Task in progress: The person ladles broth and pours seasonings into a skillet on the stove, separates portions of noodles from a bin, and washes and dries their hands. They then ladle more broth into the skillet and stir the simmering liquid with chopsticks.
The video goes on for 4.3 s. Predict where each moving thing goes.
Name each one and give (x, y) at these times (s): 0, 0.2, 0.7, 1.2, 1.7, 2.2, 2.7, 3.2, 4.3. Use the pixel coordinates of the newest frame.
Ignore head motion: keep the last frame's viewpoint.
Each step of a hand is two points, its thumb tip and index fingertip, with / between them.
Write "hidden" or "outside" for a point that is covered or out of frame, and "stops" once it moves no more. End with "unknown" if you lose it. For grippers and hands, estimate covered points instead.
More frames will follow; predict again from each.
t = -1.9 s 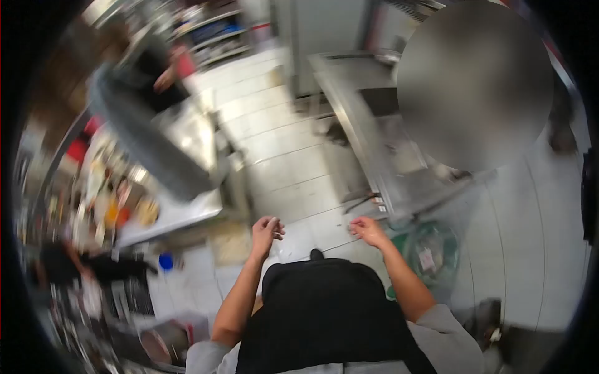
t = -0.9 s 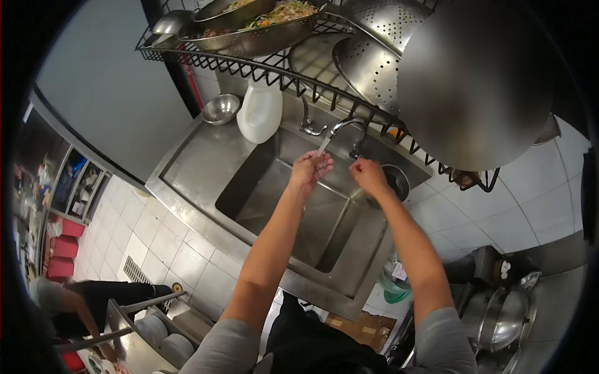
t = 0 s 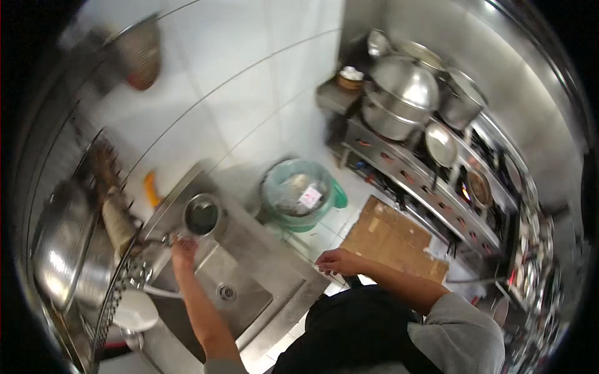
silver skillet with black handle: (441, 145) (441, 145) (441, 145) (441, 145) (441, 145) (441, 145) (441, 145) (443, 148) (464, 96)
long steel ladle with wooden handle: (525, 247) (525, 247) (525, 247) (525, 247) (525, 247) (525, 239) (528, 239) (514, 137) (452, 68)
left hand: (172, 236)/(185, 236) (162, 229)/(177, 233) (234, 245)/(230, 250) (345, 209)/(330, 194) (398, 229)/(388, 227) (409, 219)/(405, 215) (420, 196)/(408, 189) (441, 175)/(437, 178) (463, 116)/(459, 120)
right hand: (319, 266)/(319, 267) (344, 263)/(343, 261) (427, 253)/(425, 239) (461, 265)/(465, 255) (508, 264)/(509, 268) (524, 257)/(526, 256) (526, 253)/(528, 254) (523, 162)/(522, 159) (461, 65)/(464, 68)

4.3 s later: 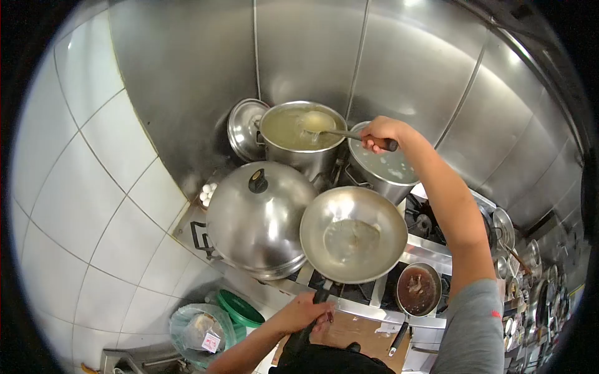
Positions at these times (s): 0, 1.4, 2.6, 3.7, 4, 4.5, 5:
silver skillet with black handle: (353, 235) (326, 153) (329, 169) (436, 248) (466, 293) (473, 306) (466, 295)
long steel ladle with wooden handle: (348, 135) (383, 140) (360, 122) (470, 263) (491, 315) (501, 335) (499, 299)
left hand: (335, 304)/(325, 314) (330, 200)/(320, 209) (328, 217)/(318, 225) (428, 310)/(418, 317) (450, 344)/(442, 351) (457, 342)/(454, 344) (454, 328)/(452, 330)
right hand: (359, 134)/(363, 140) (428, 169)/(422, 153) (380, 120)/(383, 128) (485, 332)/(496, 316) (483, 372)/(494, 362) (492, 368)/(500, 360) (496, 323)/(502, 317)

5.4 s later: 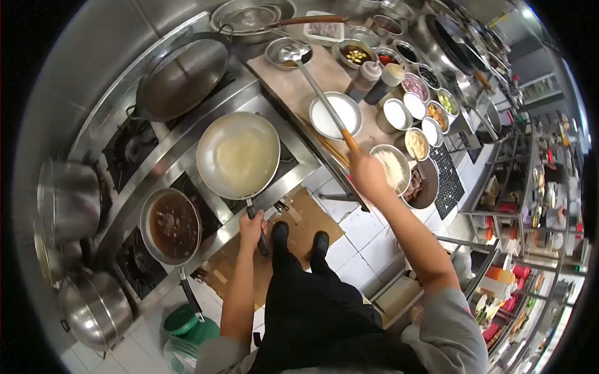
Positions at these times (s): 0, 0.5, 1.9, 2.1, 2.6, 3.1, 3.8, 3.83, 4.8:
red long-nosed gas lighter: (360, 190) (358, 187) (275, 194) (270, 190) (280, 195) (366, 196) (363, 192) stops
small metal seasoning spoon: hidden (416, 159) (416, 159) (416, 159) (416, 159) (416, 159) (425, 148) (426, 149) (428, 157)
left hand: (262, 211)/(260, 217) (255, 216)/(256, 224) (252, 267)/(257, 266) (243, 282)/(248, 282) (240, 287)/(244, 285) (277, 265)/(279, 263) (335, 237)/(332, 235) (334, 238)/(332, 236) (322, 236)/(316, 233)
right hand: (353, 162)/(352, 151) (358, 203)/(361, 183) (274, 195)/(278, 199) (272, 191)/(274, 198) (285, 204)/(288, 203) (372, 215)/(380, 199) (441, 157)/(441, 153) (444, 156)/(443, 153) (453, 164)/(446, 163)

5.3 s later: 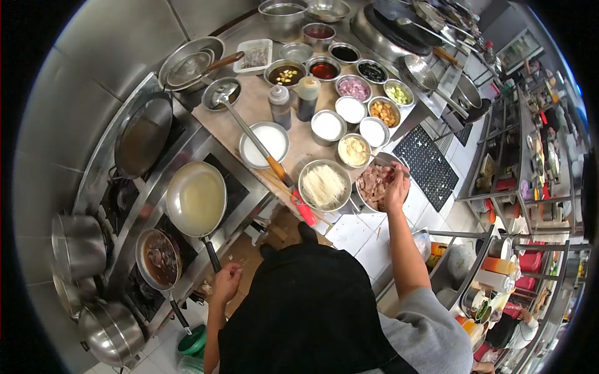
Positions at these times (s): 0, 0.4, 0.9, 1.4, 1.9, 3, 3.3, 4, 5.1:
long steel ladle with wooden handle: (253, 137) (253, 137) (253, 137) (253, 137) (253, 137) (253, 137) (253, 137) (253, 137) (240, 124)
small metal seasoning spoon: (382, 164) (294, 162) (354, 138) (343, 133) (308, 138) (390, 142) (395, 144) (371, 148) (371, 148)
left hand: (240, 270)/(238, 267) (225, 280)/(223, 278) (226, 285)/(226, 283) (239, 277)/(236, 275) (230, 283)/(228, 283) (249, 270)/(246, 269) (250, 272)/(246, 270) (228, 293)/(225, 291) (253, 309)/(249, 308)
right hand: (398, 165)/(391, 164) (313, 162)/(305, 163) (370, 144)/(364, 143) (359, 134)/(353, 135) (340, 136)/(330, 137) (404, 148)/(398, 147) (415, 151)/(408, 149) (283, 156)/(281, 152) (264, 159)/(265, 147)

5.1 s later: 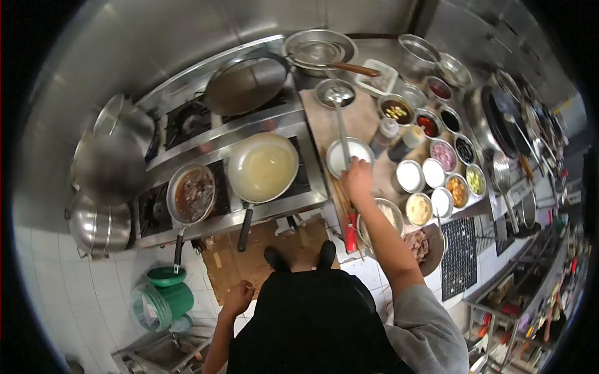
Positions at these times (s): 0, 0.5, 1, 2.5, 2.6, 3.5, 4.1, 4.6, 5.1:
long steel ladle with wooden handle: (342, 130) (318, 159) (83, 152) (76, 131) (79, 131) (290, 192) (332, 158) (339, 138) (339, 142)
left hand: (253, 289)/(250, 286) (222, 294)/(221, 294) (206, 308)/(209, 310) (194, 310)/(198, 311) (195, 310)/(198, 311) (225, 310)/(226, 311) (230, 300)/(231, 301) (233, 294)/(233, 295) (232, 298)/(231, 300)
right hand: (347, 172)/(353, 163) (316, 208)/(320, 192) (80, 165)/(84, 165) (64, 138)/(68, 143) (66, 138)/(68, 144) (298, 226)/(304, 213) (338, 204)/(342, 183) (344, 167)/(355, 153) (392, 138)/(406, 145)

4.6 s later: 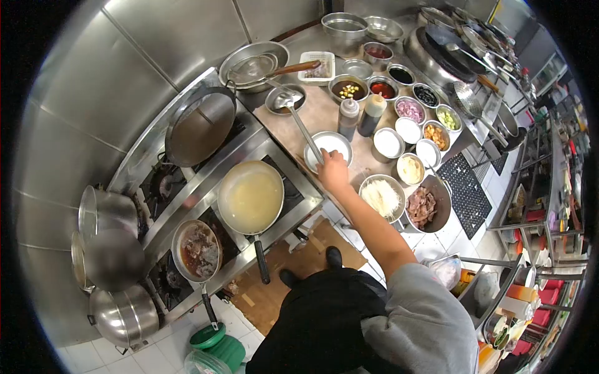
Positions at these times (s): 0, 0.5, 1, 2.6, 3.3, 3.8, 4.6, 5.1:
dark sauce squeeze bottle with yellowish cap: (371, 116) (371, 116) (377, 110) (274, 207) (286, 246) (377, 130) (371, 115) (337, 143)
left hand: (277, 324)/(278, 326) (278, 329)/(278, 331) (285, 344)/(285, 346) (267, 339)/(265, 338) (259, 325)/(260, 326) (274, 311)/(275, 313) (293, 329)/(292, 331) (271, 332)/(272, 333)
right hand: (324, 163)/(328, 145) (357, 116)/(372, 117) (372, 105)/(384, 98) (274, 218)/(275, 200) (268, 239)/(283, 215) (372, 125)/(390, 103) (373, 121)/(383, 109) (354, 248)/(354, 248)

